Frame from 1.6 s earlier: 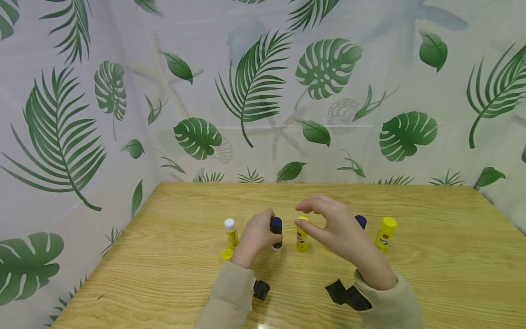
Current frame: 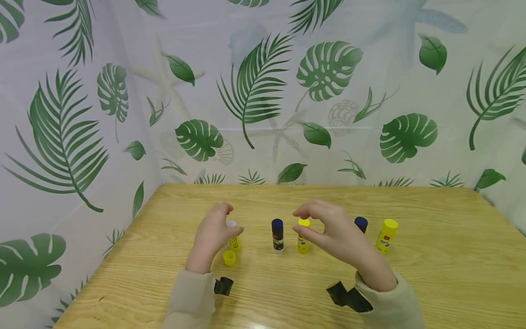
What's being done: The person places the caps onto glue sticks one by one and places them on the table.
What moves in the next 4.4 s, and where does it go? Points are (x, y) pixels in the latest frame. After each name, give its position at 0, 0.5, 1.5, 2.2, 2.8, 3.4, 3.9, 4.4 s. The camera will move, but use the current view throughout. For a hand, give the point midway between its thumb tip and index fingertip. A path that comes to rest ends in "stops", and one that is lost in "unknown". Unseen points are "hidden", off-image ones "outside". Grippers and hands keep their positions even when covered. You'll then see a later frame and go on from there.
yellow glue stick: (233, 237) (235, 236) (232, 232) (222, 214) (219, 207) (219, 219) (224, 220) (224, 219)
yellow glue stick cap: (229, 259) (229, 259) (229, 259) (229, 259) (229, 259) (230, 262) (239, 267) (246, 253)
left hand: (248, 215) (249, 224) (244, 223) (239, 213) (238, 205) (241, 212) stops

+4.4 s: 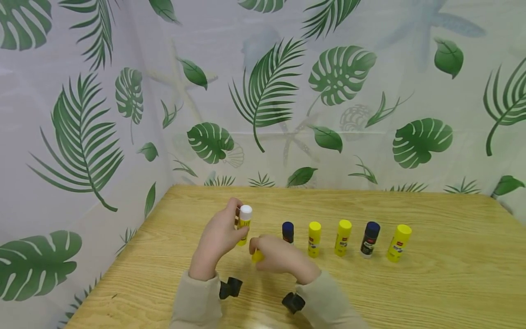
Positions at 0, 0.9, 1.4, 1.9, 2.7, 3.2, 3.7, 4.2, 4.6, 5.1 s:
yellow glue stick: (244, 225) (249, 219) (255, 214) (256, 218) (256, 219) (256, 220) (258, 221) stops
yellow glue stick cap: (257, 256) (280, 218) stops
left hand: (256, 214) (262, 210) (266, 211) (270, 216) (271, 216) (272, 216) (274, 217) (275, 217) stops
right hand: (263, 252) (283, 211) (286, 208) (286, 209) (287, 210) (286, 210) (284, 212) (282, 212) (284, 211) (286, 210)

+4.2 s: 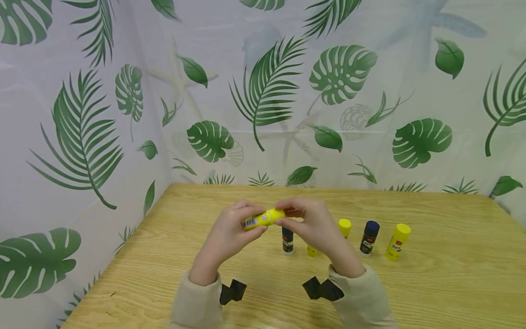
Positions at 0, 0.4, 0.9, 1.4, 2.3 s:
yellow glue stick: (260, 219) (260, 218) (261, 221) (266, 231) hidden

